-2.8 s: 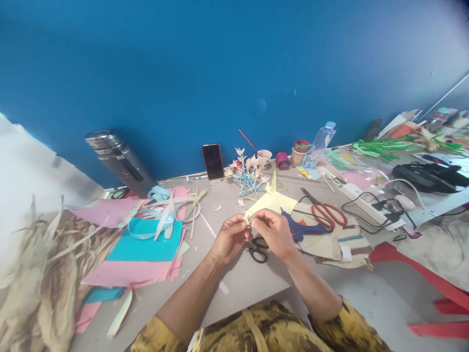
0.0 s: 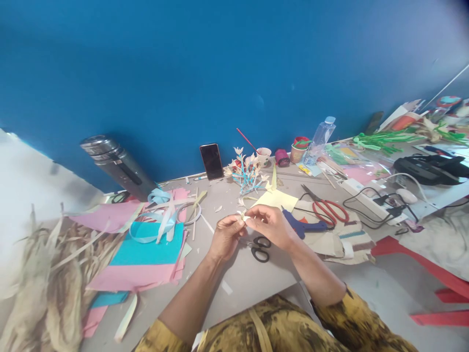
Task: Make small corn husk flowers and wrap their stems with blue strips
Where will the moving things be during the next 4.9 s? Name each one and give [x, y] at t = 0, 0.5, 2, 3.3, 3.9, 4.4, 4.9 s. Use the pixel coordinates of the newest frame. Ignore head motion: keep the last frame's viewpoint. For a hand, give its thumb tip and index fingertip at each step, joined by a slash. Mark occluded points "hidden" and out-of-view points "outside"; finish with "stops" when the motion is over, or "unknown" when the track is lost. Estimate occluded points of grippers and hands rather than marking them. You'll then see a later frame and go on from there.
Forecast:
small corn husk flower: [243, 216] [243, 216] [170, 210] [198, 213] [204, 215] [211, 218] [191, 220]
left hand: [244, 222]/[241, 224] [245, 224]/[241, 224] [177, 217]/[175, 223] [201, 218]/[201, 222] [205, 222]/[204, 223] [209, 228]/[208, 227] [195, 228]/[196, 230]
right hand: [246, 222]/[245, 219] [248, 220]/[246, 222] [282, 202]/[281, 206] [214, 222]/[216, 214] [215, 227]/[220, 220] [221, 221]/[222, 220] [215, 222]/[216, 221]

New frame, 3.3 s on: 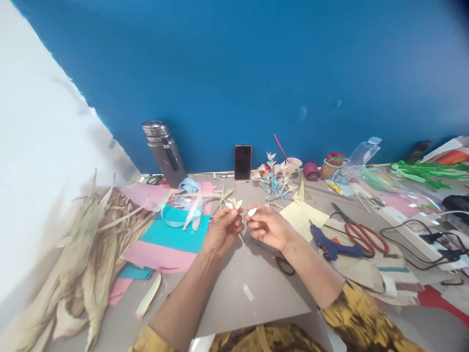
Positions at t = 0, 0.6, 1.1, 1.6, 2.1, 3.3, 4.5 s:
small corn husk flower: [234, 205] [238, 209] [244, 214] [229, 210] [231, 209] [241, 210] [241, 211]
left hand: [237, 211]/[234, 215] [241, 215]/[238, 217] [245, 222]/[241, 222] [234, 218]/[230, 221] [235, 216]/[231, 218] [244, 219]/[238, 218] [245, 218]/[241, 219]
right hand: [250, 217]/[250, 210] [247, 223]/[251, 217] [252, 219]/[252, 218] [251, 218]/[249, 217] [244, 220]/[246, 220] [251, 213]/[258, 217] [257, 212]/[260, 215]

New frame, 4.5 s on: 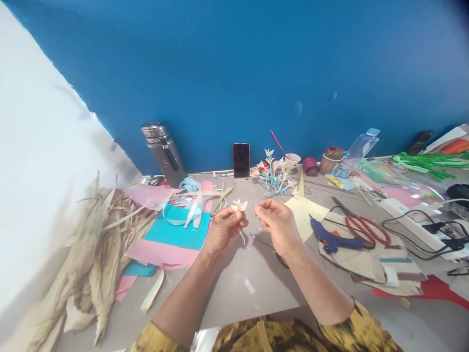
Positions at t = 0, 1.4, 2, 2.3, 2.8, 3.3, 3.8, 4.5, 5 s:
small corn husk flower: [239, 206] [244, 220] [244, 213] [251, 218] [239, 215] [251, 224] [244, 208] [240, 295] [172, 274]
left hand: [243, 213]/[240, 214] [247, 225]/[245, 225] [249, 218]/[244, 220] [259, 227]/[261, 221] [249, 224]/[243, 222] [259, 233]/[261, 225] [244, 217]/[237, 216] [246, 306]/[245, 300] [197, 297]/[187, 287]
right hand: [254, 207]/[258, 210] [249, 225]/[250, 227] [263, 238]/[261, 242] [254, 236]/[248, 232] [275, 229]/[268, 236] [273, 213]/[253, 213] [286, 233]/[282, 243] [256, 302]/[251, 290] [298, 259]/[274, 233]

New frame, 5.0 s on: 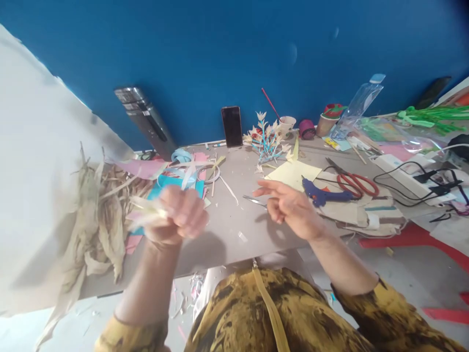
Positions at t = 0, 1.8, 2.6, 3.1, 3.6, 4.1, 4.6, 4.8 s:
small corn husk flower: [149, 212] [227, 172] [229, 175] [235, 176] [234, 177] [233, 187] [242, 190] [243, 189]
left hand: [174, 228]/[169, 226] [231, 173]/[229, 174] [232, 179]/[231, 180] [233, 180]/[233, 179] [234, 180]/[233, 182] [235, 185]/[234, 187] [239, 186]/[240, 188] [240, 186]/[240, 188]
right hand: [278, 203]/[259, 187] [327, 197]/[318, 207] [229, 183]/[232, 192] [232, 186]/[239, 194] [238, 182]/[240, 185] [239, 186]/[239, 188] [245, 189]/[245, 190] [245, 188]/[244, 189]

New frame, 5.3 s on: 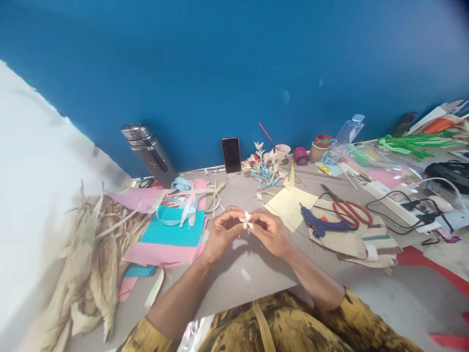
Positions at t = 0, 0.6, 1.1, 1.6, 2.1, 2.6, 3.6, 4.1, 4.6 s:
small corn husk flower: [246, 222] [247, 227] [249, 228] [244, 217] [237, 210] [238, 211] [228, 204] [239, 219] [221, 203]
left hand: [248, 226]/[246, 222] [249, 230]/[249, 227] [248, 231]/[245, 228] [244, 220]/[240, 222] [241, 218]/[237, 219] [240, 218]/[234, 220] [231, 213]/[227, 214] [232, 225]/[236, 223] [208, 205]/[209, 208]
right hand: [247, 225]/[247, 227] [247, 228]/[247, 231] [245, 230]/[247, 233] [263, 243]/[261, 249] [259, 249]/[258, 256] [260, 250]/[258, 257] [289, 240]/[287, 243] [300, 242]/[297, 245] [313, 236]/[310, 240]

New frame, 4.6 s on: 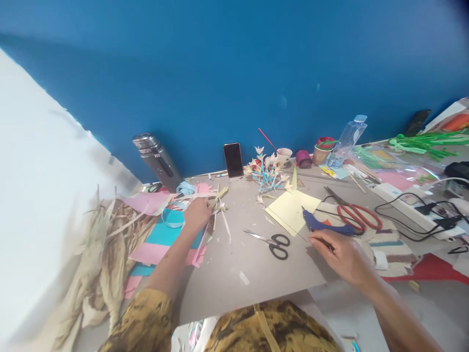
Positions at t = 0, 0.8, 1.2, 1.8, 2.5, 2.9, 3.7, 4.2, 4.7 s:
small corn husk flower: [222, 206] [212, 195] [204, 188] [247, 213] [283, 203] [340, 194] [249, 214] [244, 219] hidden
thin white tape roll: [210, 205] [210, 205] [210, 205] [210, 205] [210, 205] [210, 205] [207, 202] [212, 194] [221, 220]
narrow corn husk strip: [221, 195] hidden hidden [226, 246] hidden hidden [145, 222] stops
left hand: [210, 207]/[211, 210] [200, 198]/[206, 197] [203, 190]/[206, 191] [244, 228]/[236, 230] unknown
right hand: [313, 240]/[310, 243] [307, 232]/[305, 236] [281, 228]/[279, 234] [246, 226]/[248, 226] [280, 210]/[284, 215] [328, 208]/[328, 211] [259, 222]/[255, 222] [256, 216]/[251, 218] [236, 224]/[234, 227]

